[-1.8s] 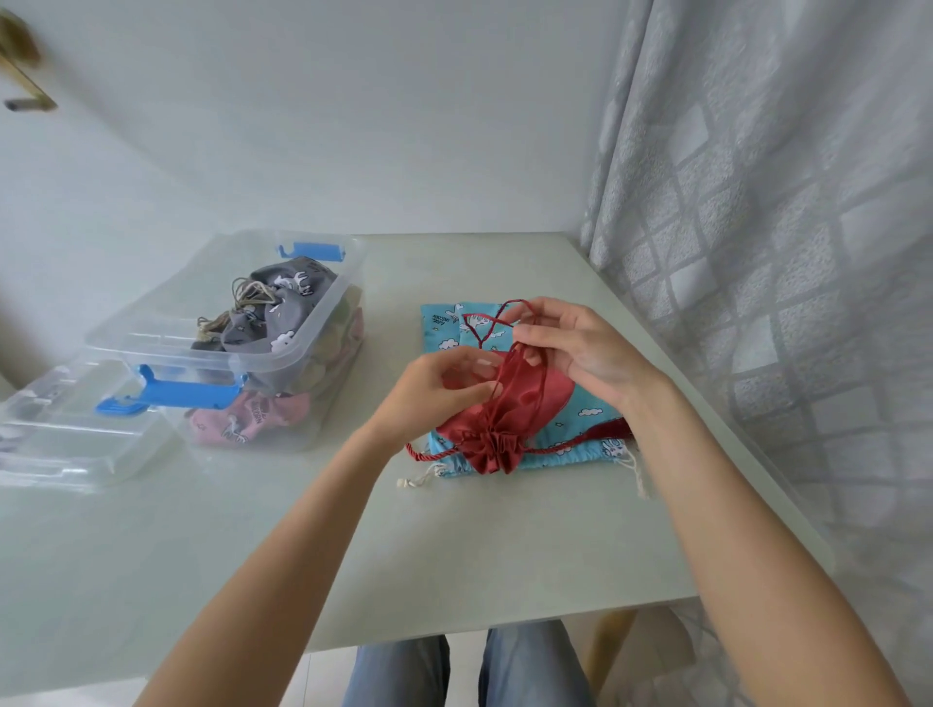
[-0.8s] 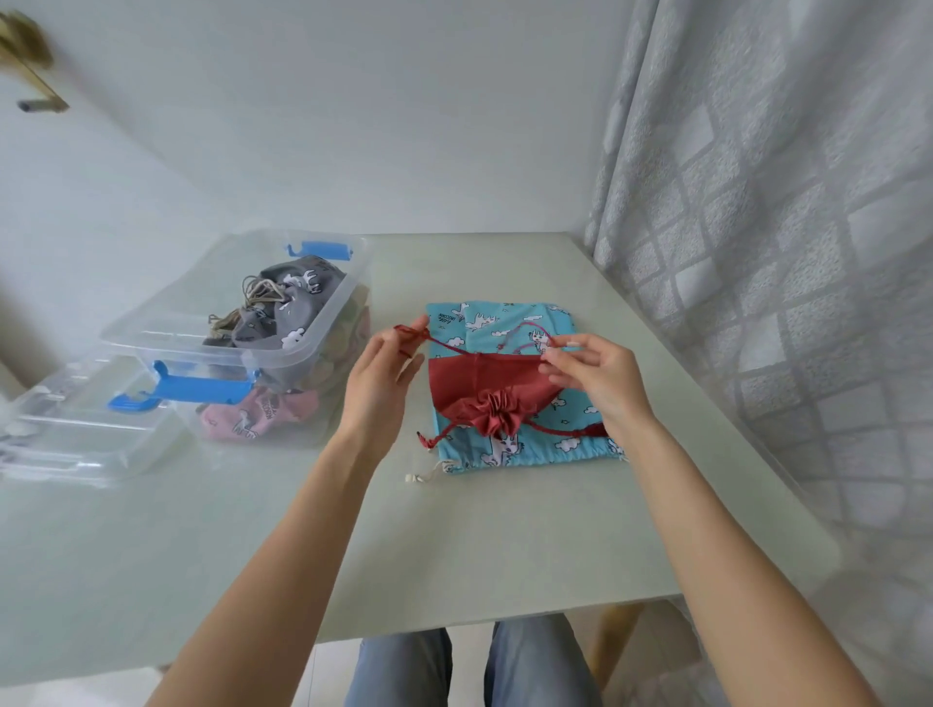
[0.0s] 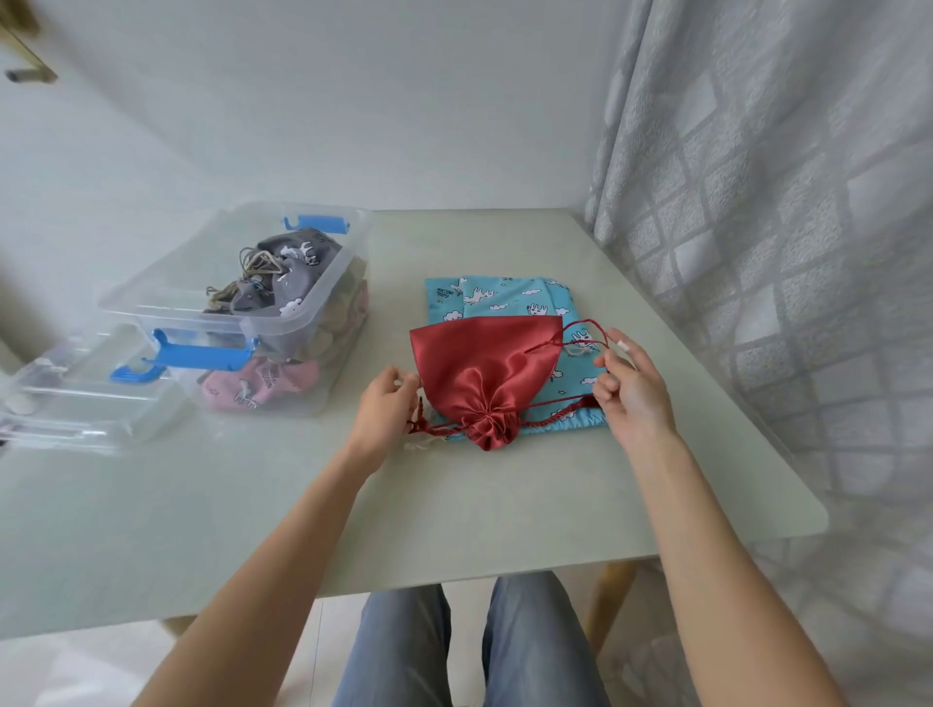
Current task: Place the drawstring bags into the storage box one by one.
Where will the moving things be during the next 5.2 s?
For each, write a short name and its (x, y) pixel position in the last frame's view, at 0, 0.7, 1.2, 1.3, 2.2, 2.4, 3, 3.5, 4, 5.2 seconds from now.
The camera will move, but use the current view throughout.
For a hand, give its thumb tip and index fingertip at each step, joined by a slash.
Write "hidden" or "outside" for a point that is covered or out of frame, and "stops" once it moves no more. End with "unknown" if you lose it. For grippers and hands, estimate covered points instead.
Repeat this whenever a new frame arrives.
red satin drawstring bag: (487, 369) (484, 368) (465, 370) (466, 370) (481, 377) stops
left hand: (414, 378)/(415, 387) (437, 412)/(444, 398) (438, 421)/(448, 417) (439, 419)/(445, 417) (453, 352)/(474, 331) (458, 355)/(485, 332) (464, 358)/(463, 347) (454, 361)/(452, 358) (475, 359)/(452, 342) (471, 374)/(472, 379)
right hand: (605, 355)/(605, 333) (542, 406)/(545, 406) (508, 324)/(506, 342) (492, 327)/(479, 337) (484, 373)/(470, 374) (484, 358)/(473, 381) (484, 350)/(468, 362) (486, 351)/(467, 363) (486, 356)/(477, 357) (484, 369)/(480, 366)

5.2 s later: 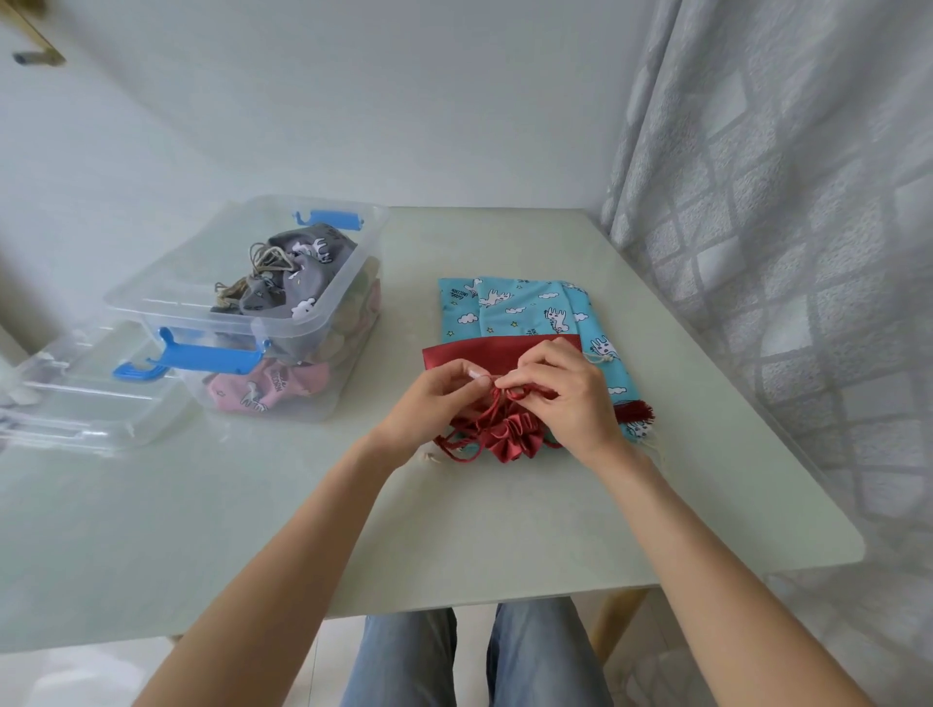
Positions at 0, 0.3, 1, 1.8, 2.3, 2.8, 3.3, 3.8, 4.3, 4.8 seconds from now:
red satin drawstring bag: (499, 382) (500, 382) (485, 380) (476, 306) (203, 98) (258, 231) (287, 282) (280, 277) (284, 280) (238, 272)
left hand: (490, 382)/(491, 388) (482, 380)/(487, 378) (435, 417)/(440, 418) (429, 273)/(456, 259) (196, 98)/(164, 40) (222, 228)/(217, 179) (224, 271)/(246, 269) (225, 240)/(239, 225) (249, 206)/(268, 203) (483, 344)/(491, 316)
right hand: (505, 378)/(501, 375) (517, 382)/(513, 365) (595, 413)/(585, 420) (513, 314)/(525, 285) (214, 66)/(219, 68) (238, 222)/(267, 226) (276, 308)/(254, 252) (256, 241)/(245, 204) (291, 218)/(292, 224) (571, 339)/(553, 333)

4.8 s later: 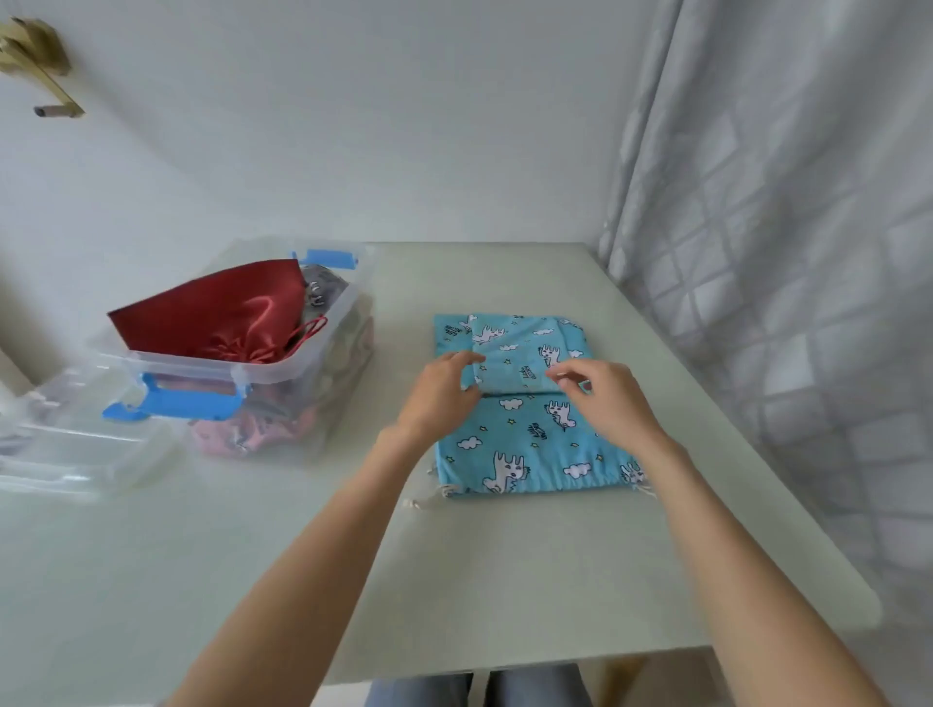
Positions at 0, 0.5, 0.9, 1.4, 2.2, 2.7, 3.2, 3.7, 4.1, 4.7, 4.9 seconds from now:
small turquoise unicorn drawstring bag: (516, 353) (519, 353) (508, 354) (513, 344) (520, 391) (490, 400) (509, 394) (509, 405) (512, 410) (509, 374) (507, 390)
left hand: (474, 384)/(482, 355) (466, 381)/(466, 381) (435, 362)/(444, 374) (444, 331)/(456, 373) (470, 341)/(484, 390) (462, 337)/(493, 331) (494, 374)/(506, 369) (499, 388)/(515, 391) (518, 397)/(528, 386) (441, 336)/(449, 349) (443, 338)/(442, 361)
right hand: (563, 378)/(545, 372) (571, 374)/(570, 383) (560, 386)/(561, 395) (575, 330)/(572, 352) (572, 338)/(563, 365) (493, 371)/(484, 383) (533, 371)/(534, 356) (530, 381)/(526, 361) (518, 386)/(522, 375) (569, 344)/(556, 353) (574, 344)/(560, 355)

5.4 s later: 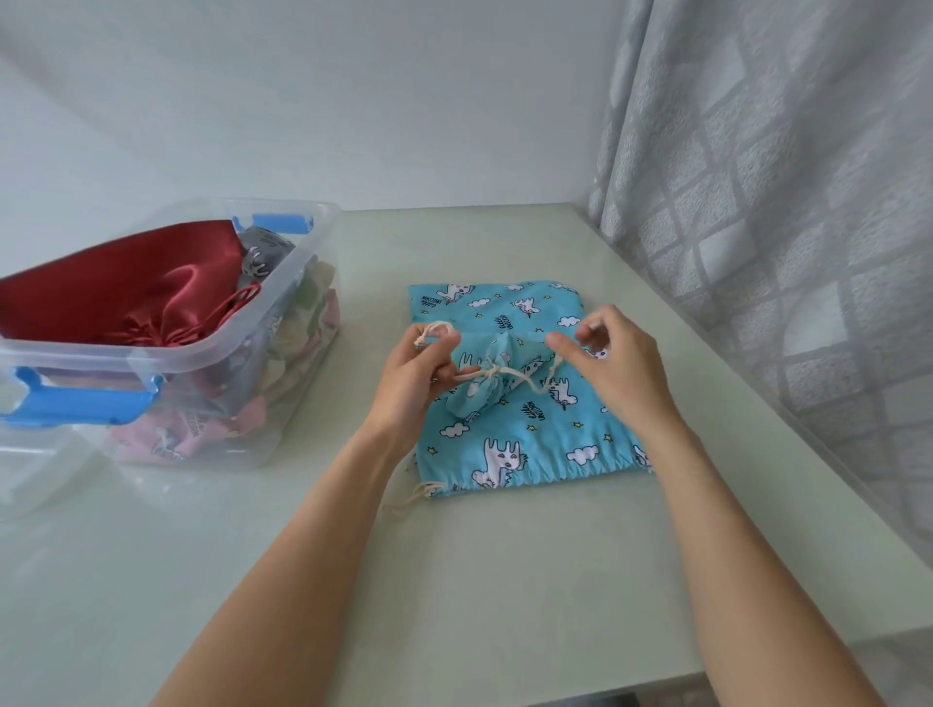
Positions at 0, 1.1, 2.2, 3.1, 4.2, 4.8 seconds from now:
small turquoise unicorn drawstring bag: (496, 373) (497, 386) (493, 380) (503, 400) stops
left hand: (457, 337)/(449, 347) (494, 379)/(504, 361) (464, 335)/(475, 357) (490, 372)/(507, 349) (521, 378)/(509, 348) (514, 359)/(504, 356)
right hand: (545, 338)/(575, 345) (539, 326)/(514, 340) (527, 367)/(530, 380) (529, 345)/(511, 347) (503, 362)/(508, 376) (516, 342)/(513, 368)

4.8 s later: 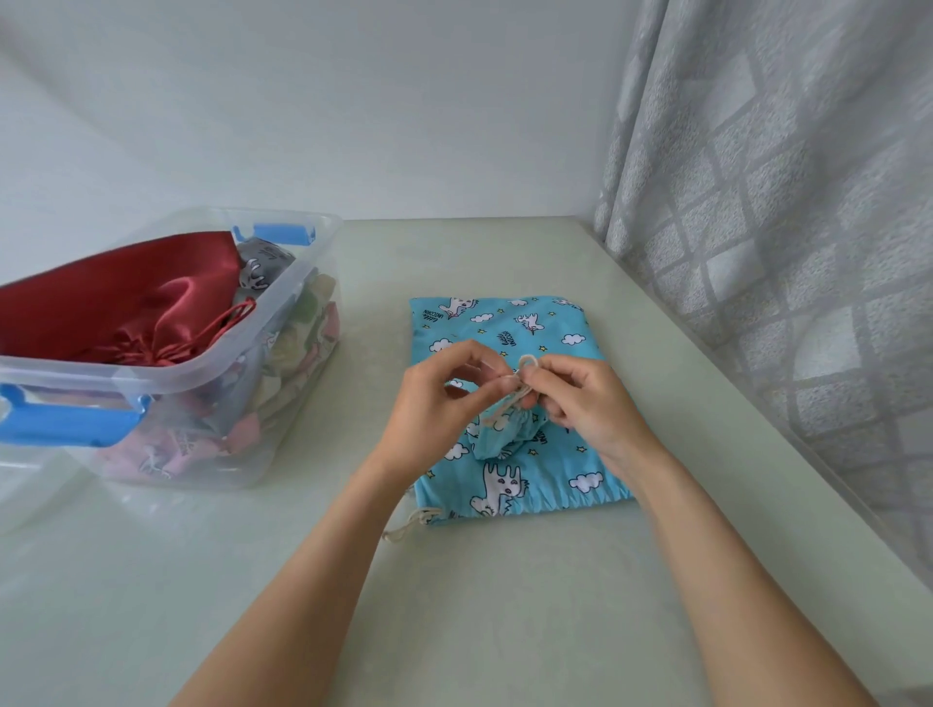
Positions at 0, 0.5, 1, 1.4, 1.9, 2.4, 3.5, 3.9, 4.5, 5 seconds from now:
small turquoise unicorn drawstring bag: (507, 429) (505, 426) (508, 431) (506, 435) (504, 426) (514, 427) (500, 410) (514, 422) (521, 425) (285, 240)
left hand: (517, 381)/(507, 379) (515, 391)/(507, 380) (510, 402)/(491, 374) (502, 393)/(490, 384) (507, 386)/(491, 369) (508, 376)/(513, 355) (464, 352)/(457, 356) (498, 358)/(500, 360) (490, 400)/(502, 375) (243, 192)/(251, 152)
right hand: (519, 363)/(515, 390) (520, 377)/(511, 391) (514, 402)/(521, 397) (516, 391)/(508, 377) (508, 379)/(508, 370) (519, 373)/(524, 364) (551, 360)/(560, 363) (547, 392)/(560, 363) (522, 439)/(517, 366) (313, 240)/(327, 172)

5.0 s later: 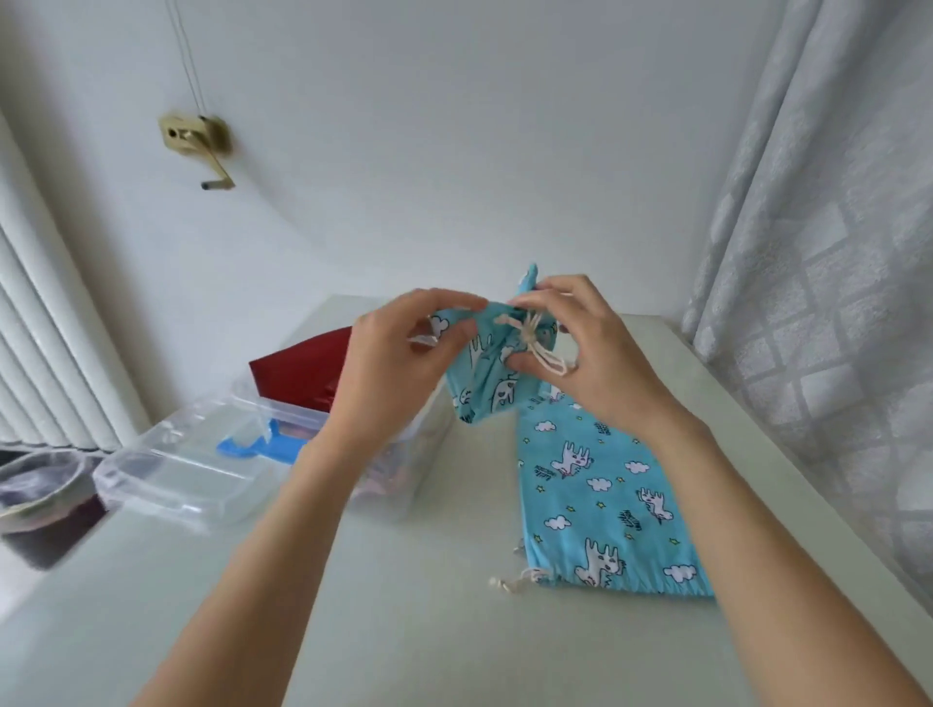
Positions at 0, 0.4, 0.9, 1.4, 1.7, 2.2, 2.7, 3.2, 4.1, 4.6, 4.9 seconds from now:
small turquoise unicorn drawstring bag: (488, 354) (351, 374) (364, 376) (347, 374) stops
large turquoise unicorn drawstring bag: (601, 474) (601, 474) (601, 474) (601, 474) (601, 474) (620, 509) (645, 508) (618, 466) (604, 453) (604, 453) (592, 450)
left hand: (469, 323)/(484, 304) (304, 332)/(309, 305) (354, 333)/(358, 311) (577, 518)/(578, 474) (546, 550)/(533, 530) (505, 556)/(501, 549) (515, 475)/(525, 509) (470, 408)/(477, 438) (551, 467)/(546, 466) (528, 456)/(525, 460) (514, 418)/(525, 418)
right hand: (506, 356)/(507, 306) (353, 370)/(345, 309) (386, 339)/(417, 365) (605, 507)/(592, 499) (669, 580)/(661, 530) (767, 598)/(737, 558) (774, 533)/(764, 560) (766, 467)/(773, 486) (641, 481)/(640, 467) (671, 475)/(673, 476) (632, 415)/(620, 416)

